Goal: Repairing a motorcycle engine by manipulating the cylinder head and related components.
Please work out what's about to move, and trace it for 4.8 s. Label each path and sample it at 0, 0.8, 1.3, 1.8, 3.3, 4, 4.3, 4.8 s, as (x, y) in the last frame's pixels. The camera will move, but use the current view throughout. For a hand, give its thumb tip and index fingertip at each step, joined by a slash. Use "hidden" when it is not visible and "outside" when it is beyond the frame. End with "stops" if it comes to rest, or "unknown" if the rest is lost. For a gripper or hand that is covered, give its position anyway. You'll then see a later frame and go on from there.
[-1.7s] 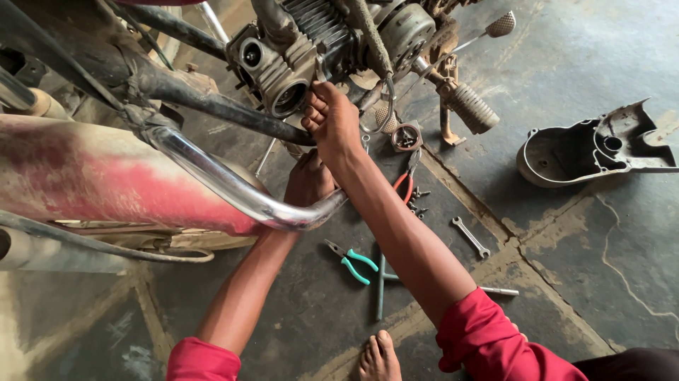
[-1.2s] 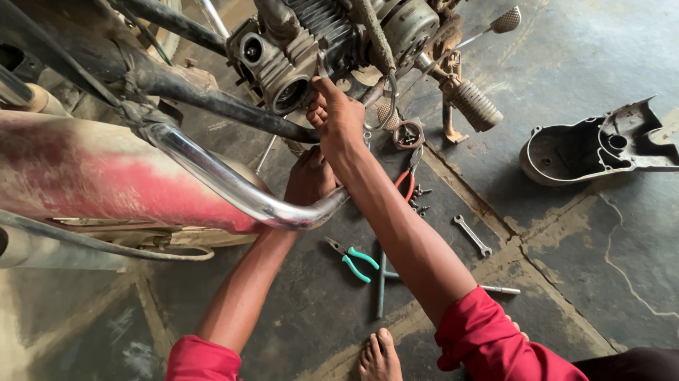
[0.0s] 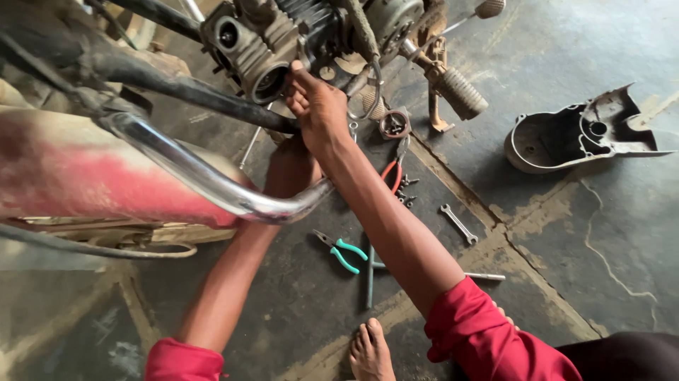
left hand: (343, 174)/(328, 151) (348, 167)/(334, 150) (329, 151)/(314, 137) (326, 150)/(313, 135) (327, 146)/(313, 127) (332, 147)/(317, 132) stops

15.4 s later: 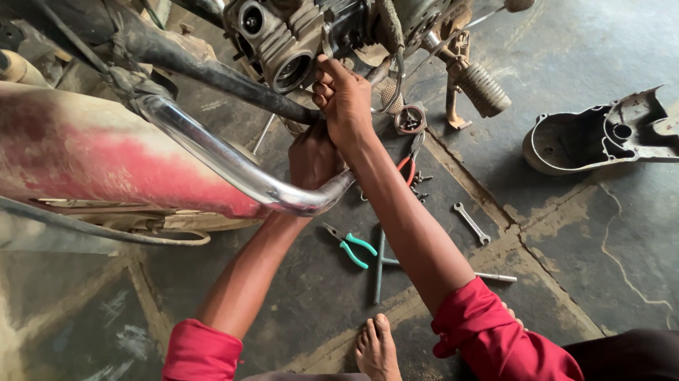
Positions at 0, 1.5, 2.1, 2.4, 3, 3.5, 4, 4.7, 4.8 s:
small metal bolt: hidden hidden (310, 63) (300, 73) (374, 148) (420, 189) (432, 204) stops
left hand: (354, 151)/(338, 131) (353, 150)/(339, 132) (348, 147)/(339, 136) (346, 147)/(337, 129) (344, 145)/(338, 149) (341, 141)/(340, 143) (339, 143)/(339, 143) (346, 141)/(340, 143) (347, 141)/(341, 143)
right hand: (324, 58)/(327, 68) (325, 58)/(324, 65) (319, 56)/(319, 68) (307, 66)/(312, 75) (378, 156)/(383, 151) (423, 193)/(419, 185) (435, 204)/(433, 199) stops

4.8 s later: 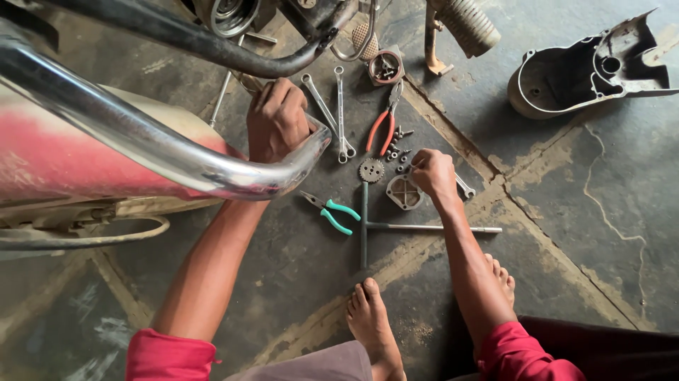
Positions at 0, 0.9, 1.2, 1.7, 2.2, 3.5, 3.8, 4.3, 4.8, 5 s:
grey finned cylinder head: (225, 11) (225, 11) (225, 11) outside outside outside outside outside outside outside
left hand: (307, 107)/(299, 110) (271, 102)/(269, 99) (169, 56)/(175, 51) outside outside (104, 10)/(118, 24) (109, 20)/(119, 25) (97, 2)/outside (100, 2)/(113, 20) (112, 9)/(112, 19)
right hand: (418, 169)/(414, 161) (304, 94)/(299, 76) (244, 63)/(244, 1) (205, 101)/(207, 12) (206, 99)/(200, 16) (214, 102)/(202, 18) (217, 87)/outside (213, 84)/outside (217, 79)/outside (218, 81)/outside

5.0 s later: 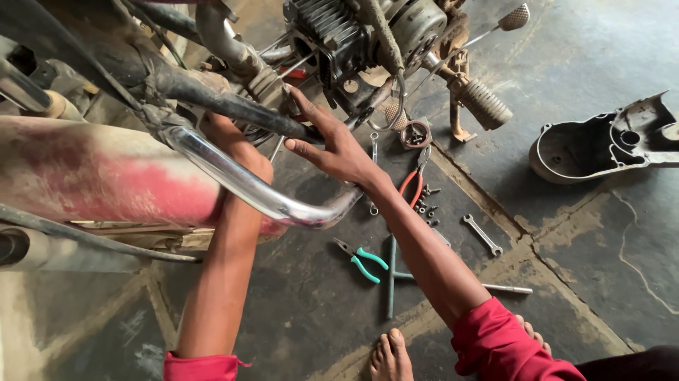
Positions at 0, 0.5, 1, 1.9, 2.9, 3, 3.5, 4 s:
grey finned cylinder head: (242, 91) (243, 92) (232, 94) (225, 102) (226, 107) (226, 106) (230, 107) (227, 130)
left hand: (219, 100)/(213, 104) (271, 113)/(238, 111) (261, 130)/(253, 120) (262, 145)/(256, 134) (230, 197)/(218, 186) (229, 197)/(216, 187) (218, 199)/(202, 191) (233, 169)/(212, 164)
right hand: (286, 149)/(294, 84) (285, 151)/(294, 85) (371, 174)/(364, 172) (266, 172)/(261, 173) (264, 174)/(256, 171) (265, 172)/(257, 167) (274, 149)/(283, 120) (267, 163)/(272, 134)

